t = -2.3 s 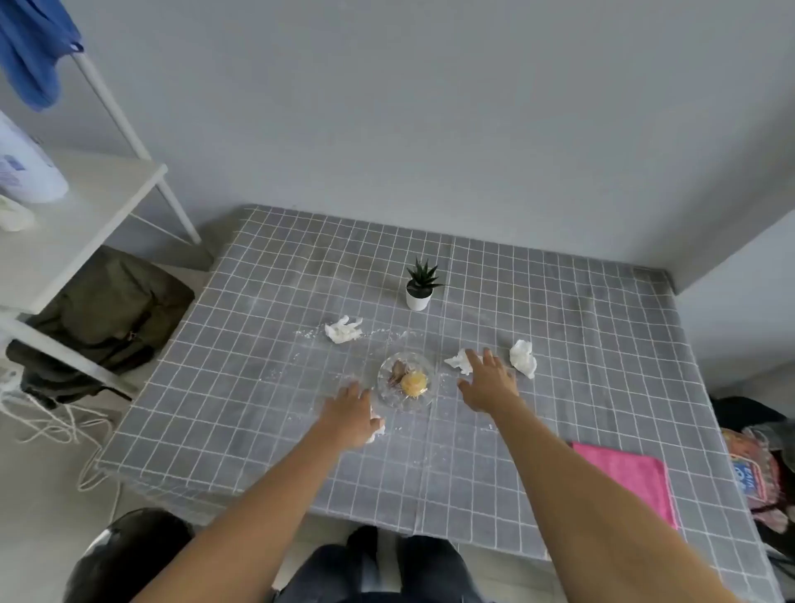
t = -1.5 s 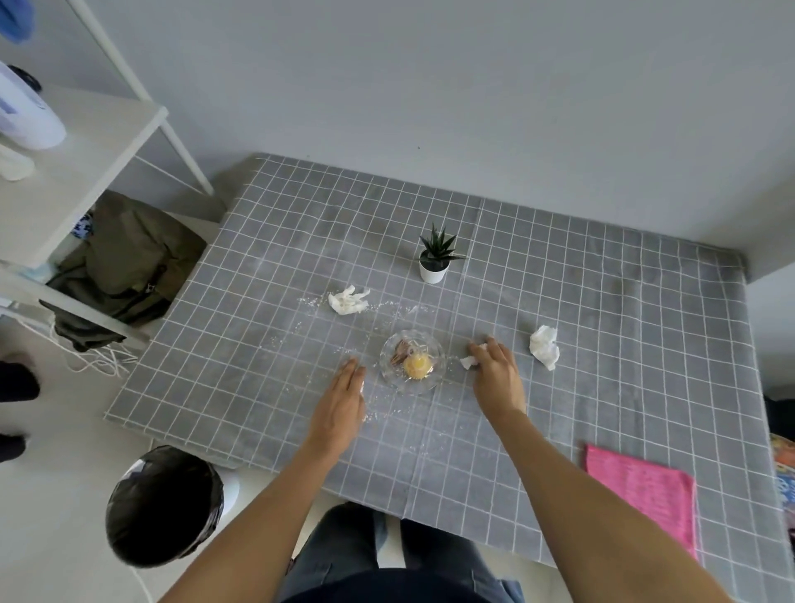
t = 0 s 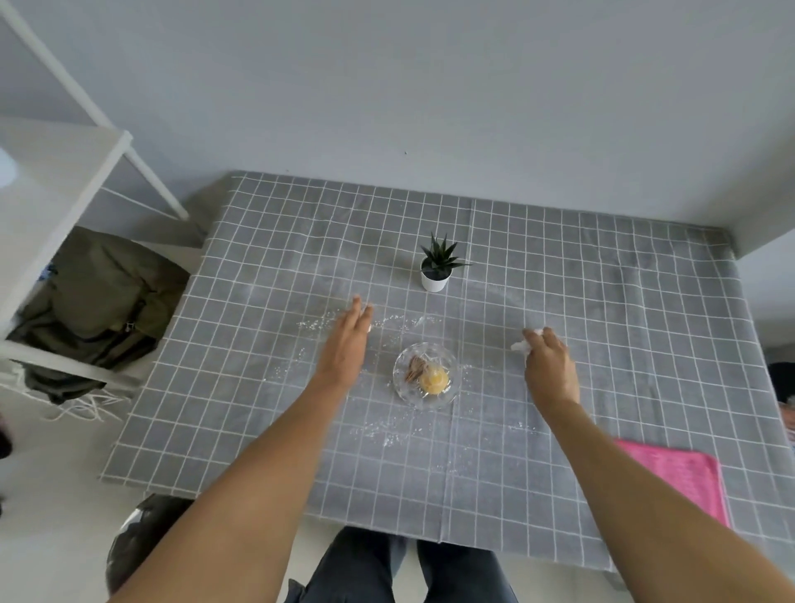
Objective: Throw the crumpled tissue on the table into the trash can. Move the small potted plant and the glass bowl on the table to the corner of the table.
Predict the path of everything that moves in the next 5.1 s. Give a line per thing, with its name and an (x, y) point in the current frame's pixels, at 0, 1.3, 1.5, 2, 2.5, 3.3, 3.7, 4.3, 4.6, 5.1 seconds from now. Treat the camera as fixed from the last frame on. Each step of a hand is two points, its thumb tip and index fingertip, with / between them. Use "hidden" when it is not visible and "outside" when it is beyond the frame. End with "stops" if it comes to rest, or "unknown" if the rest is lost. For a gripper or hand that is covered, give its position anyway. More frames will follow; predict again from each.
crumpled white tissue: (369, 327) (90, 589) outside outside outside (151, 576) (171, 563) (171, 563) (171, 563) hidden
crumpled white tissue: (522, 347) (228, 448) (185, 466) (179, 532) (206, 529) (206, 519) (206, 519) (206, 519) (206, 519) hidden
left hand: (348, 338)/(368, 298) outside outside outside outside outside/(74, 595) (104, 593)/(67, 598) outside outside outside
right hand: (542, 358)/(528, 334) (221, 514)/(169, 496) (151, 540)/(101, 524) outside/(59, 592) (129, 570)/(104, 564) (159, 563)/(119, 538) (162, 555)/(127, 528) (28, 596)/(17, 556) outside (61, 575)/(68, 512)

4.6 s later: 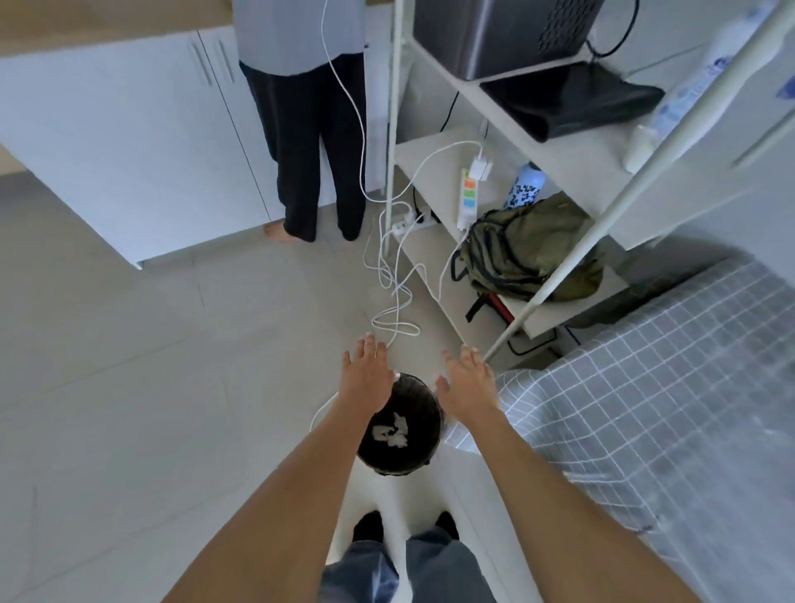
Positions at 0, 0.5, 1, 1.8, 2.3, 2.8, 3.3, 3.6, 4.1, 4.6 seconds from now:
left hand: (391, 365)/(379, 335) (493, 390)/(487, 347) (701, 533)/(693, 471) outside outside outside outside outside outside outside
right hand: (439, 372)/(447, 343) (583, 432)/(601, 397) outside outside outside outside outside outside outside outside

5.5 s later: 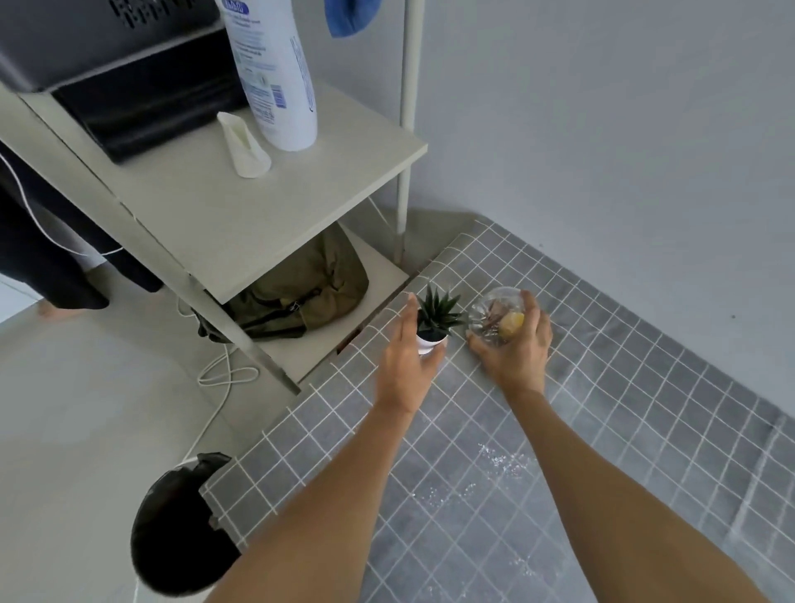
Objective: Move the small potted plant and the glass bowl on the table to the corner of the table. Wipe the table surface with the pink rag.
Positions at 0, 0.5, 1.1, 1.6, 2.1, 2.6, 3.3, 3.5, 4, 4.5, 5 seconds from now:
glass bowl with yellow and brown contents: (499, 317) (506, 302) stops
left hand: (444, 342)/(413, 298) (456, 334)/(437, 302) (441, 392)/(416, 349) (577, 509)/(560, 434) outside outside outside outside outside outside outside
right hand: (468, 336)/(520, 292) (480, 320)/(533, 281) (527, 405)/(571, 373) (671, 602)/(715, 571) outside outside outside outside outside outside outside

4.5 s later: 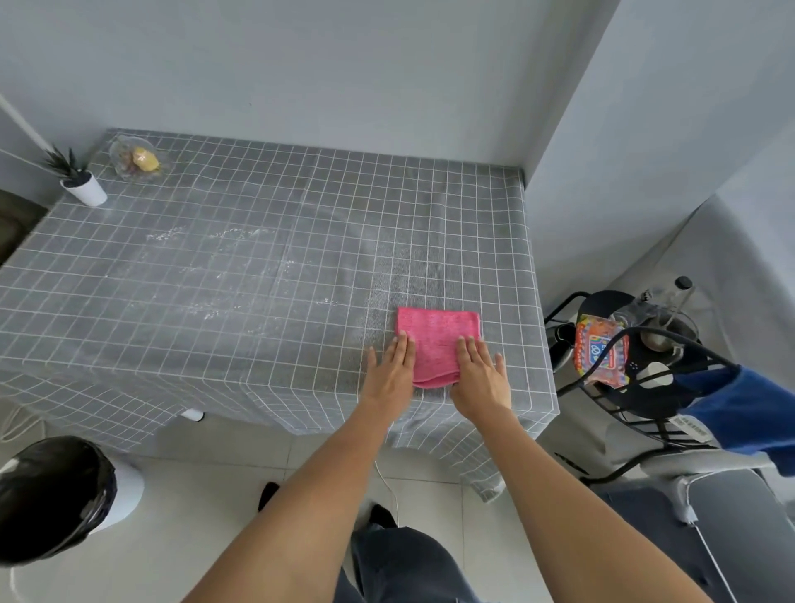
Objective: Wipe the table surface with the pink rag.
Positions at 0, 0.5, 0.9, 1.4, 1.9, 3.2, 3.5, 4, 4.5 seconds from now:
pink rag: (437, 347) (412, 322) (301, 279) (194, 246) (171, 254) (174, 282) (179, 283) (226, 283) (175, 282)
left hand: (410, 381)/(409, 332) (371, 325)/(377, 278) (252, 279)/(249, 238) (144, 240)/(146, 205) (112, 264)/(123, 226) (71, 253)/(77, 231) (72, 253)/(76, 231) (68, 251)/(74, 230) (39, 259)/(51, 237)
right hand: (456, 374)/(465, 330) (437, 323)/(438, 278) (320, 275)/(315, 228) (203, 234)/(198, 197) (174, 268)/(173, 230) (116, 263)/(148, 238) (132, 264)/(149, 240) (183, 259)/(203, 238) (128, 254)/(152, 233)

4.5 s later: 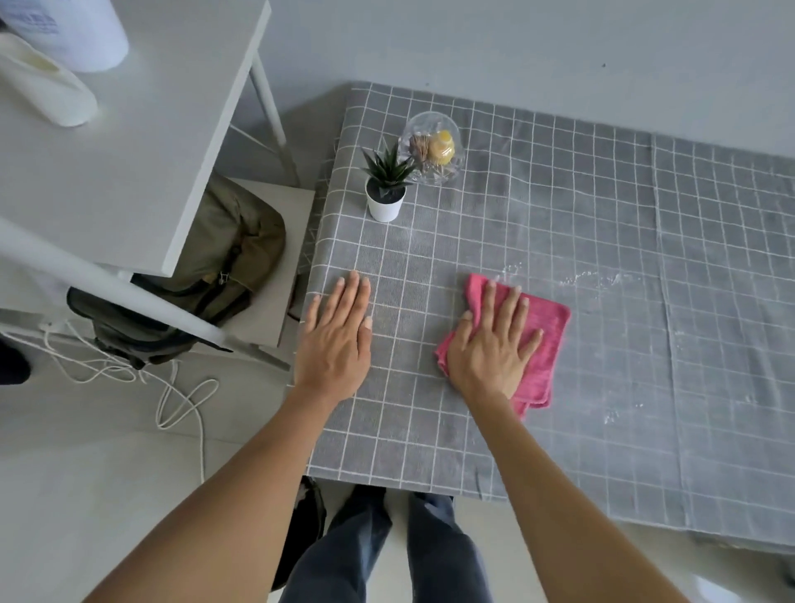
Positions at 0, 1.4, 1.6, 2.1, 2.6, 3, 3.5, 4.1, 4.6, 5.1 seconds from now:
pink rag: (506, 343) (551, 357) (537, 360) (506, 358) (445, 365) (529, 381) (419, 391) (468, 411) (507, 427) (447, 434)
left hand: (364, 318)/(360, 278) (361, 318)/(359, 278) (360, 318)/(357, 277) (362, 320)/(359, 278) (362, 320)/(359, 278) (359, 322)/(356, 282) (344, 367)/(342, 324) (342, 368)/(340, 323) (354, 377)/(348, 332) (361, 402)/(359, 357)
right hand: (472, 312)/(498, 281) (522, 332)/(541, 300) (505, 327)/(532, 298) (476, 336)/(483, 298) (409, 344)/(424, 304) (499, 355)/(519, 320) (379, 376)/(388, 332) (431, 383)/(454, 342) (474, 402)/(486, 361) (406, 418)/(419, 372)

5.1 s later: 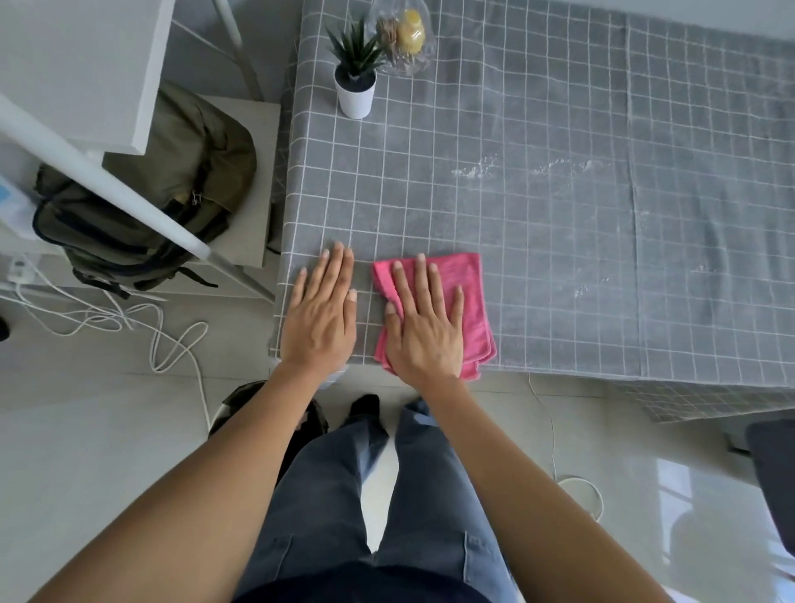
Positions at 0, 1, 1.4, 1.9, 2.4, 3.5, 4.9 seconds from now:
pink rag: (432, 313) (463, 311) (517, 304) (485, 269) (548, 219) (488, 192) (478, 204)
left hand: (350, 291)/(344, 251) (350, 291)/(344, 252) (353, 284)/(343, 244) (402, 171)/(397, 136) (399, 167)/(394, 131) stops
right hand: (393, 302)/(402, 260) (431, 301)/(435, 261) (486, 278)/(508, 245) (453, 249)/(463, 213) (519, 195)/(539, 166) (455, 165)/(474, 135) (444, 185)/(448, 153)

